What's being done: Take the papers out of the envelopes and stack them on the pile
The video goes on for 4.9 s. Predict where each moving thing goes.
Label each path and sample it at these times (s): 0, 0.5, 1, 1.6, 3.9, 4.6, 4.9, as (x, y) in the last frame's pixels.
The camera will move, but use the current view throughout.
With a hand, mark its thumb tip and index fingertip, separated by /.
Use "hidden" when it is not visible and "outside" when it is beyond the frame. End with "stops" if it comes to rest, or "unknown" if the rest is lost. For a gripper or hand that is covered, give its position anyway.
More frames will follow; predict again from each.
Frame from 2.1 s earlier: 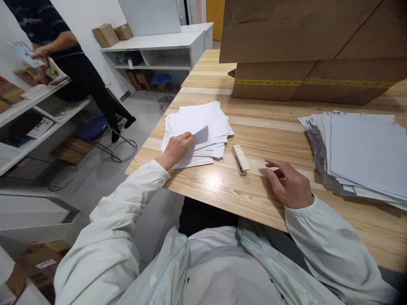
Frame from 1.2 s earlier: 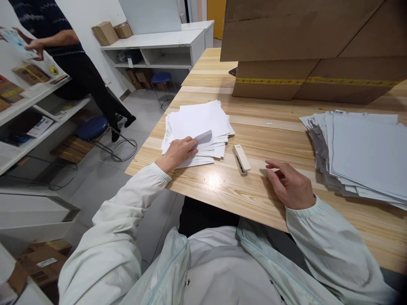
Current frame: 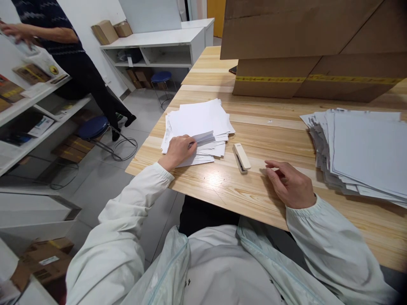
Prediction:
set of white paper sheets: (195, 125) (211, 150) (228, 190) (219, 196) (259, 203) (260, 183) (266, 222)
left hand: (194, 144)/(195, 145) (207, 185)/(212, 186) (186, 209)/(178, 188) (199, 197)/(174, 175) (198, 189)/(189, 155) (217, 194)/(207, 168) (247, 229)/(240, 198)
right hand: (267, 170)/(265, 164) (263, 174)/(249, 174) (244, 189)/(241, 188) (241, 196)/(250, 170) (257, 193)/(253, 176) (285, 181)/(276, 181) (286, 203)/(287, 209)

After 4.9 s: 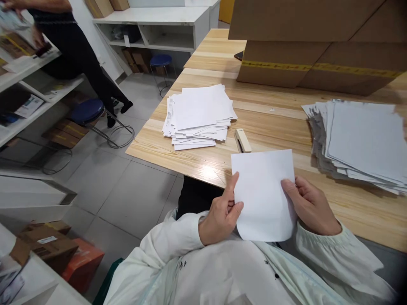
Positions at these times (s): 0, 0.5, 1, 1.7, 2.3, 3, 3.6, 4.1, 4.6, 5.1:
set of white paper sheets: (264, 194) (276, 189) (276, 183) (269, 195) outside (364, 131) stops
set of white paper sheets: hidden hidden hidden hidden hidden (207, 102) (202, 102) (200, 102) (198, 99) (199, 98)
left hand: (246, 201)/(240, 176) (276, 202)/(278, 194) (262, 193)/(264, 180) (255, 198)/(262, 188) (247, 239)/(282, 245) (197, 128)/(197, 120) (184, 113)/(184, 107) (181, 120)/(191, 113) (196, 116)/(194, 114) (196, 110)/(193, 112)
right hand: (283, 180)/(283, 187) (290, 172)/(287, 177) (311, 137)/(301, 132) (239, 120)/(237, 109) outside (348, 123)/(346, 109) (219, 108)/(220, 105) (214, 109)/(215, 104) (202, 101)/(205, 102) (205, 106)/(204, 99)

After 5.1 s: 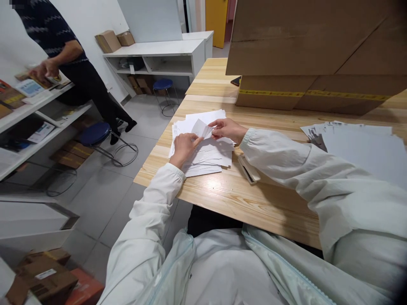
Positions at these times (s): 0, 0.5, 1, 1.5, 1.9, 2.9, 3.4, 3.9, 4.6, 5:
set of white paper sheets: (203, 128) (202, 125) (247, 201) (228, 200) (238, 212) (229, 211) (231, 211) (213, 194) (248, 191) (227, 183)
left hand: (201, 138)/(198, 139) (195, 147)/(198, 151) (214, 223)/(206, 200) (210, 200)/(196, 178) (209, 202)/(206, 190) unknown
right hand: (209, 135)/(208, 129) (226, 119)/(224, 125) (255, 205)/(247, 195) (247, 198)/(259, 165) (248, 194)/(250, 166) (246, 200)/(242, 183) (257, 207)/(254, 204) (288, 175)/(277, 182) (245, 190)/(244, 185) (236, 181)/(233, 171)

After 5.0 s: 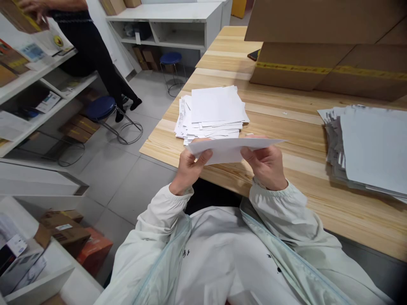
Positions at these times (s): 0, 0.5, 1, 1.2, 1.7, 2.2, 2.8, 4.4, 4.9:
set of white paper sheets: (232, 150) (235, 150) (266, 155) (283, 165) (279, 194) (290, 192) (289, 205) (396, 139) (396, 139)
left hand: (212, 150)/(215, 144) (214, 147)/(207, 136) (231, 161)/(225, 140) (244, 179)/(234, 149) (272, 198)/(276, 190) (270, 188)/(276, 180) (270, 187)/(275, 179) (360, 135)/(323, 130) outside/(385, 126)
right hand: (241, 149)/(240, 141) (248, 152)/(245, 142) (268, 161)/(271, 157) (289, 168)/(294, 166) (295, 177)/(293, 168) (318, 169)/(317, 152) (237, 130)/(234, 121) unknown

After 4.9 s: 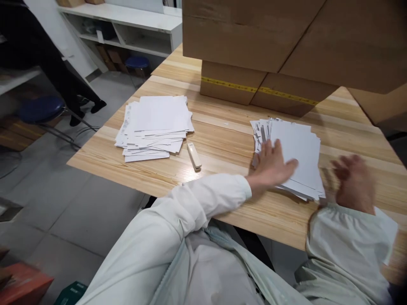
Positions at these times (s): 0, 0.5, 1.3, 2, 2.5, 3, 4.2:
set of white paper sheets: (162, 114) (162, 114) (158, 113) (159, 114) (158, 114) (159, 114) (180, 159)
left hand: (301, 159)/(281, 140) (151, 133)/(155, 125) (142, 122)/(146, 110) (159, 133)/(156, 124) (159, 132)/(156, 123) (159, 132)/(157, 123) (102, 173)/(108, 154)

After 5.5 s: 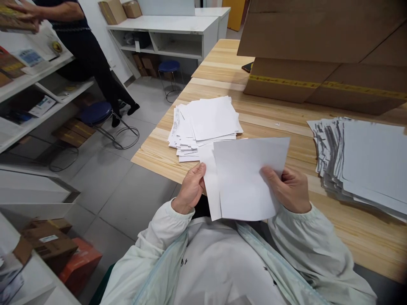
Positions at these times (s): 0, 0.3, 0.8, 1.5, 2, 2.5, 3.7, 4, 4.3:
set of white paper sheets: (245, 178) (235, 180) (251, 178) (280, 211) (283, 201) (285, 198) (273, 215) (273, 217) (274, 204)
cream stapler: (248, 157) (248, 157) (248, 157) (248, 157) (248, 157) (248, 157) (247, 156) (248, 158) (256, 161)
left hand: (208, 162)/(214, 163) (207, 166)/(216, 161) (213, 177)/(227, 166) (262, 214)/(269, 208) (264, 203)/(271, 190) (264, 197)/(271, 184) (252, 199)/(262, 189) (252, 200)/(262, 190) (243, 215)/(263, 212)
right hand: (262, 169)/(268, 180) (252, 172)/(257, 172) (249, 179)/(249, 175) (298, 198)/(293, 194) (297, 182)/(295, 181) (312, 179)/(313, 170) (240, 138)/(236, 140) (241, 139)/(238, 133) (321, 161)/(305, 152)

